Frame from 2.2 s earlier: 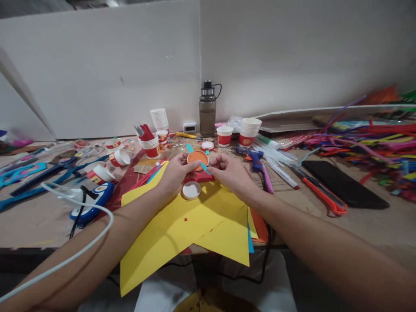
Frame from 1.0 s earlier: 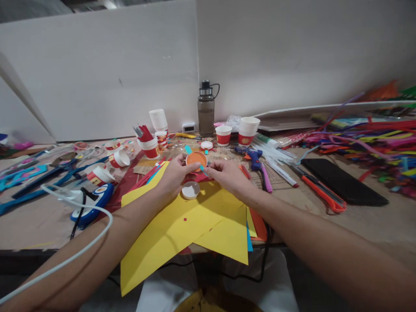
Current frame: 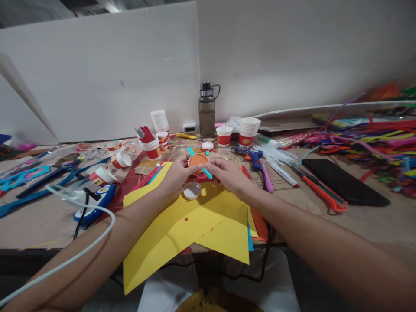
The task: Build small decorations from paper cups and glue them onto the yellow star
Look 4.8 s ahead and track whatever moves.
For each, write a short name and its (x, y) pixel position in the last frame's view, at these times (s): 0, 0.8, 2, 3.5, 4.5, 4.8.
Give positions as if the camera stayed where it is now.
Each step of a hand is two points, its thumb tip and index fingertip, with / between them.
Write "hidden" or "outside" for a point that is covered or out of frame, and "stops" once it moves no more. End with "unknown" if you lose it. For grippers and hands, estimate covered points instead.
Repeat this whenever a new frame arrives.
orange paper disc with blue strips: (198, 162) (199, 163) (199, 163) (186, 161) stops
clear pen with red end: (246, 172) (246, 172) hidden hidden (235, 162) (242, 160)
left hand: (205, 165)/(200, 160) (207, 167)/(203, 162) (195, 163)/(206, 158) (187, 153)/(190, 153) (189, 156)/(192, 157) (192, 156)/(194, 156)
right hand: (204, 164)/(210, 174) (207, 163)/(211, 172) (210, 160)/(211, 168) (251, 181)/(249, 175) (229, 159)/(228, 154) (220, 147)/(218, 152)

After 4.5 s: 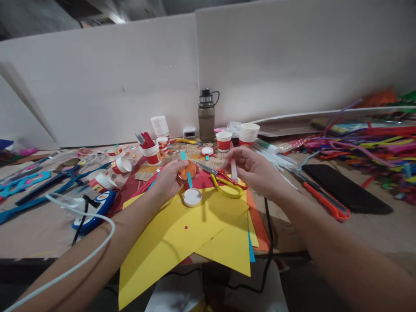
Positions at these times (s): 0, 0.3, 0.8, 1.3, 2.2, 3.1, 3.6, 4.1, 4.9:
orange paper disc with blue strips: (187, 170) (186, 170) (194, 174) (198, 176) stops
clear pen with red end: (234, 170) (241, 169) (228, 169) (223, 171) (220, 177) stops
left hand: (189, 162)/(192, 163) (191, 162)/(193, 162) (197, 166)/(198, 160) (204, 169)/(202, 164) stops
right hand: (228, 166)/(227, 161) (219, 154)/(217, 159) (206, 160)/(208, 160) (205, 163)/(206, 162) (202, 168)/(202, 167) stops

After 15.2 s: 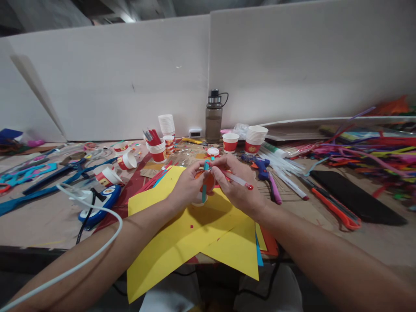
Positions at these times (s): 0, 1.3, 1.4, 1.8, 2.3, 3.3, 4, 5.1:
orange paper disc with blue strips: (207, 180) (207, 179) (207, 179) (207, 178) (206, 178) (196, 169) (192, 166) (207, 173)
clear pen with red end: (234, 178) (234, 177) (234, 177) (234, 176) (234, 176) (240, 175) (243, 194) (223, 215)
left hand: (213, 168)/(215, 166) (212, 169)/(214, 163) (212, 169)/(214, 164) (212, 169)/(214, 165) (212, 169)/(214, 164) (198, 175)/(198, 164) (195, 170)/(195, 161) (206, 168)/(215, 163)
right hand: (214, 167)/(214, 169) (215, 166)/(215, 166) (215, 166)/(215, 166) (215, 166)/(215, 166) (215, 166)/(215, 167) (220, 163)/(216, 161) (230, 185)/(224, 183) (213, 166)/(211, 155)

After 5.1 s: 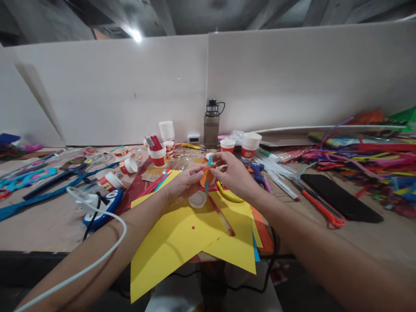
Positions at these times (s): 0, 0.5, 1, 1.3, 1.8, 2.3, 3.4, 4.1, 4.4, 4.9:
orange paper disc with blue strips: (207, 176) (209, 176) (208, 180) (208, 178) (215, 166) (212, 185) stops
red-topped paper cup base: hidden hidden (203, 172) (201, 170) (196, 167) (196, 166) (196, 165) (192, 162) stops
blue hot glue gun: (255, 169) (255, 169) (255, 169) (255, 169) (255, 169) (255, 169) hidden (230, 150) (226, 156) (225, 157)
left hand: (207, 172)/(215, 167) (208, 171)/(215, 169) (201, 165)/(211, 165) (197, 161)/(207, 164) (190, 156)/(196, 158) (189, 156)/(195, 160) (190, 156)/(196, 157) (184, 152)/(189, 159) stops
right hand: (213, 170)/(211, 160) (214, 173)/(214, 167) (212, 178)/(217, 177) (213, 175)/(217, 174) (222, 166)/(226, 162) (221, 171)/(223, 168) unknown

